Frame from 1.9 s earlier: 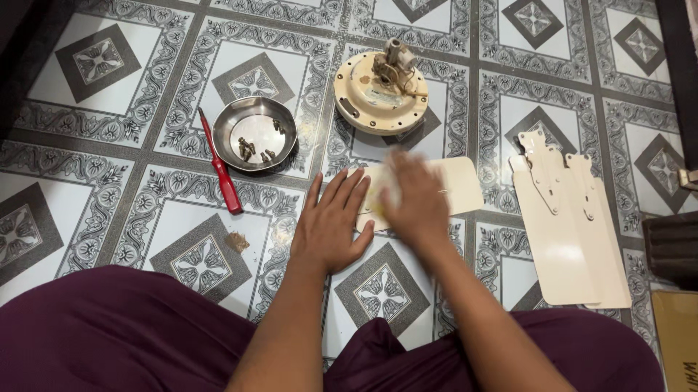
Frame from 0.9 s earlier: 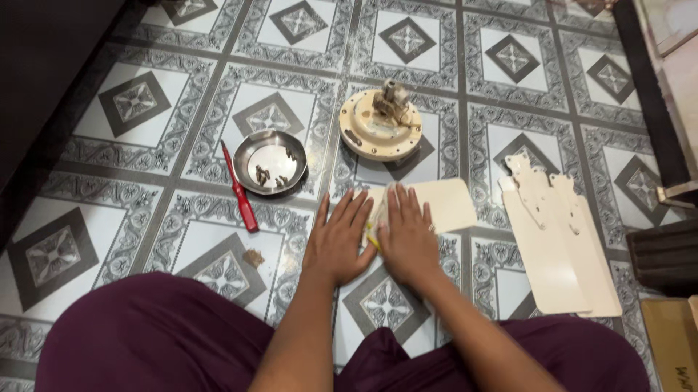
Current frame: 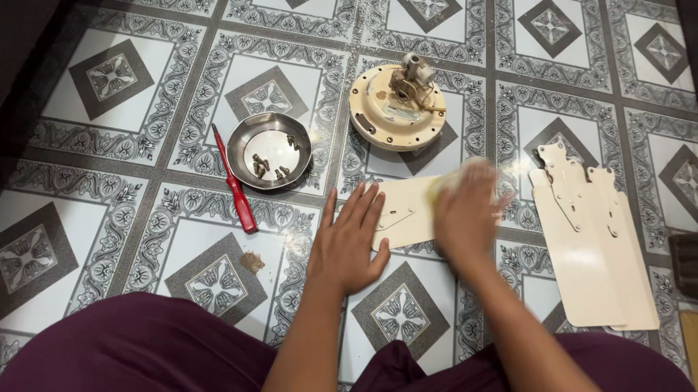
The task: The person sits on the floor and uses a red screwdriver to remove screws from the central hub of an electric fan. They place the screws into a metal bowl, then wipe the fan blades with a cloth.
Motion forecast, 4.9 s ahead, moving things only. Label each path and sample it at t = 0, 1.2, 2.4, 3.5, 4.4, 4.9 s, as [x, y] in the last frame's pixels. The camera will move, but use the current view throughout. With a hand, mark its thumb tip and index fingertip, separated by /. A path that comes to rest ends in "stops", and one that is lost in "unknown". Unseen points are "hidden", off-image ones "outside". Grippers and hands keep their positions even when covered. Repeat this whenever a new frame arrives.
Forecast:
cream fan blade: [414, 210] [423, 224] [424, 255] [419, 223] stops
white cloth with yellow trim: [453, 187] [524, 253] [515, 256] [419, 220] [401, 216] [399, 215]
left hand: [383, 242]/[378, 192] [405, 266]/[375, 206] [409, 242]/[394, 214] [404, 257]/[401, 215] [389, 242]/[381, 196] [386, 241]/[380, 195]
right hand: [445, 184]/[474, 156] [531, 246]/[536, 221] [530, 242]/[537, 222] [423, 249]/[424, 223] [395, 233]/[403, 215] [396, 225]/[404, 190]

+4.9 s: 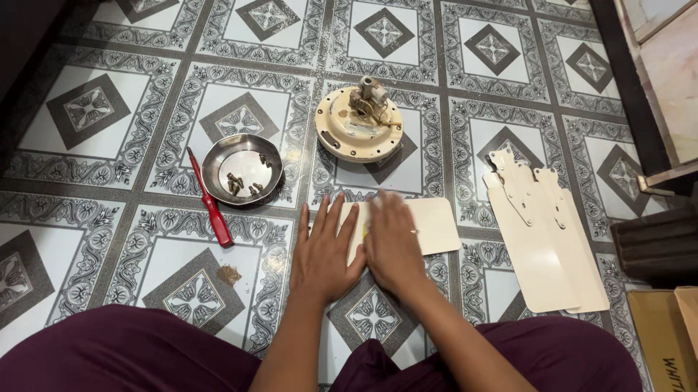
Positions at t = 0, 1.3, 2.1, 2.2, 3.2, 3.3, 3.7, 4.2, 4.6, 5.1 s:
white cloth with yellow trim: [374, 222] [426, 205] [389, 225] [372, 221] [371, 217] [389, 217] [369, 216] [456, 261] [457, 270] [395, 256]
left hand: [362, 247]/[354, 203] [361, 245]/[353, 202] [359, 245]/[352, 203] [360, 244]/[353, 203] [358, 241]/[352, 201] [359, 242]/[350, 202] [358, 242]/[351, 201] [374, 243]/[361, 195] [364, 225]/[357, 213] [354, 206]/[366, 213]
right hand: [372, 232]/[377, 198] [413, 196]/[434, 169] [378, 216]/[399, 185] [363, 230]/[371, 195] [367, 226]/[380, 192] [384, 212]/[401, 181] [365, 225]/[376, 193] [459, 239]/[466, 217] [465, 242]/[476, 228] [385, 217]/[400, 169]

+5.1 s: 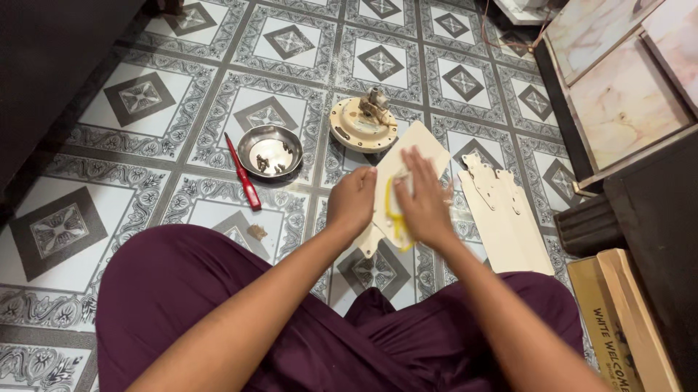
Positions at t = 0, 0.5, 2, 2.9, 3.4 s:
cream fan blade: [401, 183] [399, 151] [416, 178] [395, 156] [379, 149]
white cloth with yellow trim: [399, 210] [402, 184] [392, 177] [386, 218] [439, 211]
left hand: [373, 171]/[378, 181] [373, 144]/[374, 158] [379, 166]/[385, 177] [369, 153]/[368, 154] [338, 112]/[332, 112]
right hand: [396, 179]/[407, 149] [404, 156]/[433, 130] [390, 150]/[418, 128] [392, 189]/[404, 184] [435, 180]/[429, 188]

